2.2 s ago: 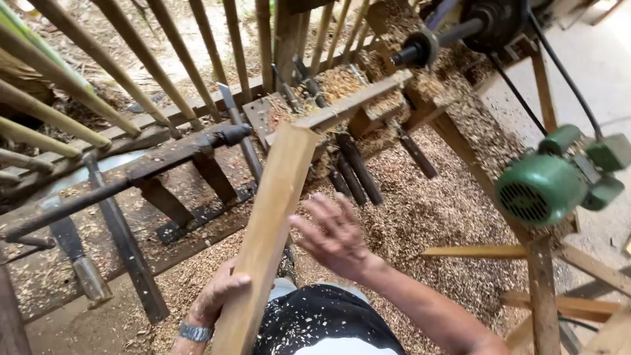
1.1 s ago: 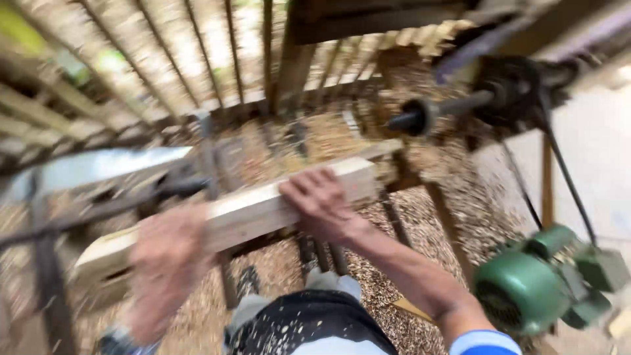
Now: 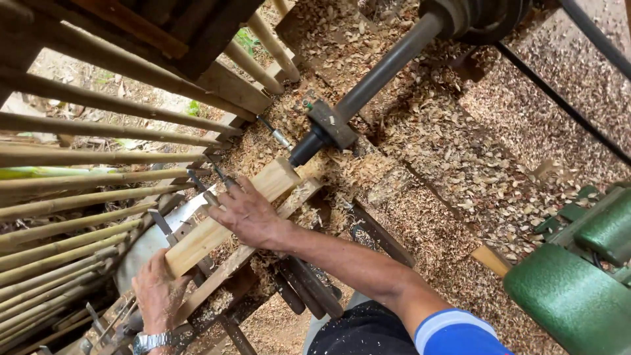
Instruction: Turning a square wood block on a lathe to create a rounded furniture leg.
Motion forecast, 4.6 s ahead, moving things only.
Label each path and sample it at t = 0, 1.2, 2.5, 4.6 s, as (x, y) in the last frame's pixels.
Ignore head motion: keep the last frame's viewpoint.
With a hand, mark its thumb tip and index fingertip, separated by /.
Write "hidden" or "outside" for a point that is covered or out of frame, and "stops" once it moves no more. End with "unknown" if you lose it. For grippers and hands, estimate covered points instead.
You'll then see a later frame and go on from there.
pale wood block: (232, 218) (236, 217) (184, 268) (185, 269)
left hand: (193, 278)/(166, 249) (202, 284)/(169, 258) (188, 293)/(149, 273) unknown
right hand: (229, 209)/(212, 206) (215, 277)/(186, 236) (179, 297)/(166, 262) (171, 308)/(163, 270)

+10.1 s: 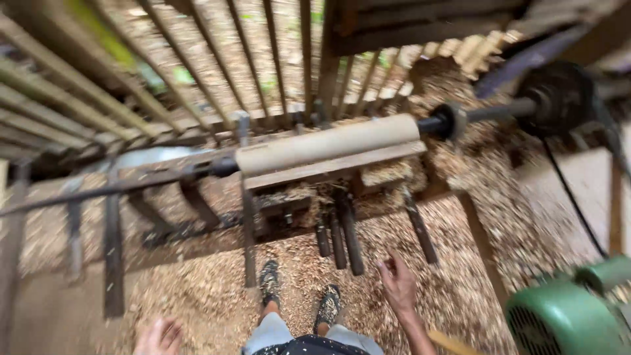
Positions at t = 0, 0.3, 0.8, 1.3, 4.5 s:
left hand: (161, 325)/(163, 321) (200, 303)/(203, 299) (210, 295)/(214, 292) (176, 278)/(181, 275) unknown
right hand: (381, 265)/(391, 250) (364, 284)/(370, 270) (334, 276)/(344, 259) (317, 271)/(320, 252) (321, 255)/(337, 239)

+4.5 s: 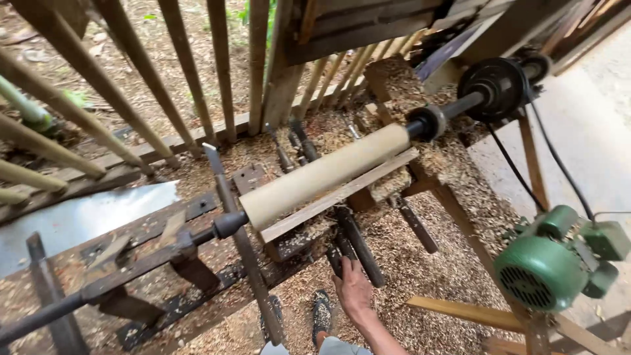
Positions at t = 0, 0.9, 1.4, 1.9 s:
right hand: (334, 276)/(345, 256) (358, 271)/(378, 252) (359, 280)/(361, 270) (323, 311)/(313, 318)

